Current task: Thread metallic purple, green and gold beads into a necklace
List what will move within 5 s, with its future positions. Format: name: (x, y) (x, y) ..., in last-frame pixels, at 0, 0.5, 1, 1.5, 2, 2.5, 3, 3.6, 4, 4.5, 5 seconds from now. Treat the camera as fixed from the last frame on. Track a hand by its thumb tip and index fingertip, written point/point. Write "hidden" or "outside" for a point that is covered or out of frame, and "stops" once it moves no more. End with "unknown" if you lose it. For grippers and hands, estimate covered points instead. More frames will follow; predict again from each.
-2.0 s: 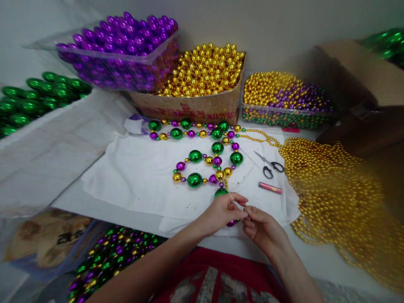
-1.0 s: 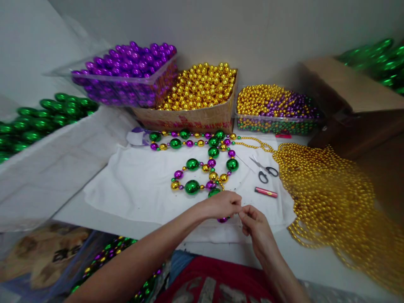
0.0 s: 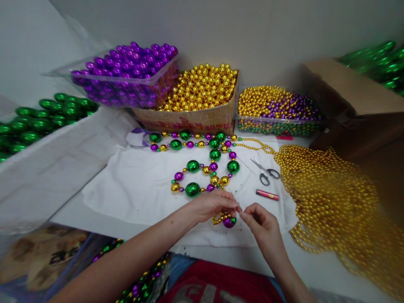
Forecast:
purple, green and gold bead necklace: (213, 180) (213, 179) (210, 178) (209, 178) (209, 178) (207, 180) (205, 182) (195, 190) (204, 185) (192, 187) (202, 184)
left hand: (240, 207)/(236, 209) (240, 204)/(231, 204) (230, 201)/(230, 203) (225, 196)/(226, 200) (226, 200)/(224, 203) (218, 203)/(218, 207) (182, 219)/(183, 227) (170, 223)/(161, 237) (182, 212)/(177, 221) (174, 211)/(169, 223) (181, 216)/(174, 227)
right hand: (241, 212)/(244, 220) (239, 208)/(238, 207) (233, 207)/(234, 209) (228, 202)/(227, 201) (234, 203)/(237, 204) (236, 200)/(237, 202) (220, 203)/(224, 210) (204, 241)/(205, 249) (215, 228)/(216, 233) (207, 206)/(210, 210) (211, 204)/(220, 210)

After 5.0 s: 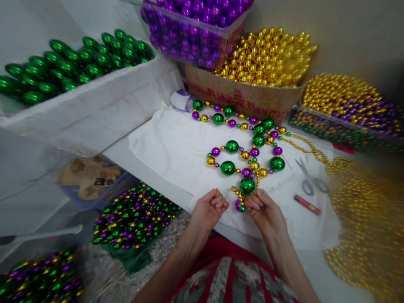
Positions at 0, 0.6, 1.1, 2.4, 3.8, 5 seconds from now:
purple, green and gold bead necklace: (250, 167) (253, 165) (260, 164) (266, 167) (263, 167) (257, 166)
left hand: (219, 190)/(213, 198) (229, 182)/(223, 191) (276, 193)/(267, 196) (265, 193)/(271, 193) (247, 201)/(246, 205) (229, 192)/(224, 200)
right hand: (257, 191)/(264, 201) (269, 190)/(272, 202) (279, 183)/(274, 183) (267, 200)/(264, 204) (285, 198)/(283, 202) (273, 193)/(276, 202)

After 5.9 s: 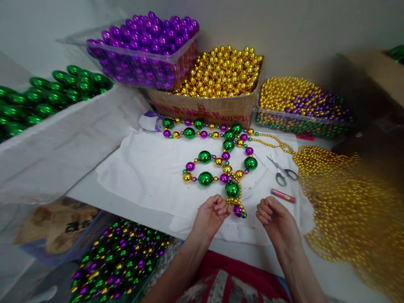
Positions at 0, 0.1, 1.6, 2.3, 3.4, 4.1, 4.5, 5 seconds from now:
purple, green and gold bead necklace: (225, 172) (227, 170) (245, 185) (244, 196) (254, 197) (259, 200) stops
black-handled scissors: (282, 172) (282, 172) (282, 172) (282, 172) (333, 302) outside (313, 302) (312, 299)
left hand: (221, 195)/(217, 203) (222, 194)/(217, 203) (329, 244)/(324, 250) (325, 269)/(319, 264) (319, 255)/(304, 247) (328, 262)/(310, 255) (327, 261)/(310, 254) (325, 257)/(308, 249)
right hand: (269, 197)/(276, 210) (272, 197)/(279, 210) (366, 240)/(348, 250) (339, 214)/(331, 210) outside/(321, 287) outside/(307, 292) outside/(304, 289) outside/(302, 288)

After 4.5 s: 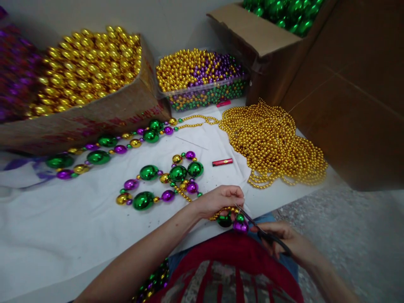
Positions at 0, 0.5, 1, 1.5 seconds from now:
black-handled scissors: (264, 233) (260, 233) (250, 227) (252, 178)
left hand: (247, 203)/(241, 204) (245, 200)/(239, 202) stops
right hand: (270, 257)/(251, 231) (264, 247)/(249, 232) (258, 242)/(248, 226) (248, 179)/(247, 170)

